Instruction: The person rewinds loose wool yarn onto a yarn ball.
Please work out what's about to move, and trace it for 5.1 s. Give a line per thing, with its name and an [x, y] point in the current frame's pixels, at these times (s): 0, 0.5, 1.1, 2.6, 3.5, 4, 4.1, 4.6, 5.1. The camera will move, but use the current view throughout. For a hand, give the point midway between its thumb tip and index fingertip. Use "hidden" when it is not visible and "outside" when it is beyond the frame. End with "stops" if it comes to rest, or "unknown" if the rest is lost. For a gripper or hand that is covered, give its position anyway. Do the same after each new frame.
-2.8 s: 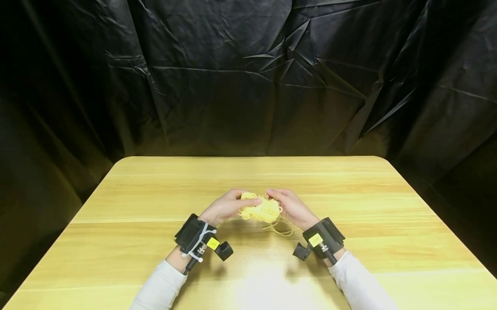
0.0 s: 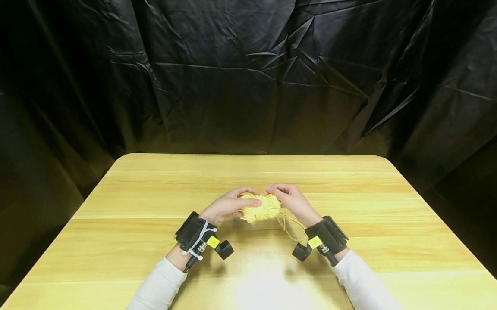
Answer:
yellow yarn ball: [260, 208] [252, 203] [258, 199] [262, 190] [254, 187] [263, 207] [265, 208] [260, 186] [254, 185]
left hand: [255, 200] [252, 197] [252, 191] [254, 185] [246, 181] [260, 202] [261, 203] [252, 182] [247, 182]
right hand: [261, 192] [260, 190] [263, 188] [259, 200] [256, 198] [261, 182] [262, 181] [257, 203] [251, 205]

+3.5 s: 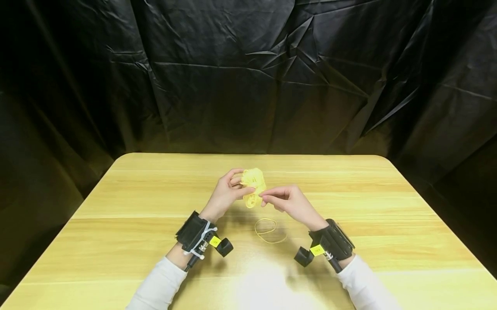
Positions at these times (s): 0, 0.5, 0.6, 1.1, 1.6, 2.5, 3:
yellow yarn ball: [253, 187] [262, 206] [265, 208] [260, 186] [254, 185] [264, 205] [258, 187]
left hand: [246, 180] [259, 201] [261, 203] [252, 182] [247, 182] [258, 200] [249, 183]
right hand: [256, 198] [260, 181] [261, 181] [257, 203] [250, 204] [261, 185] [256, 205]

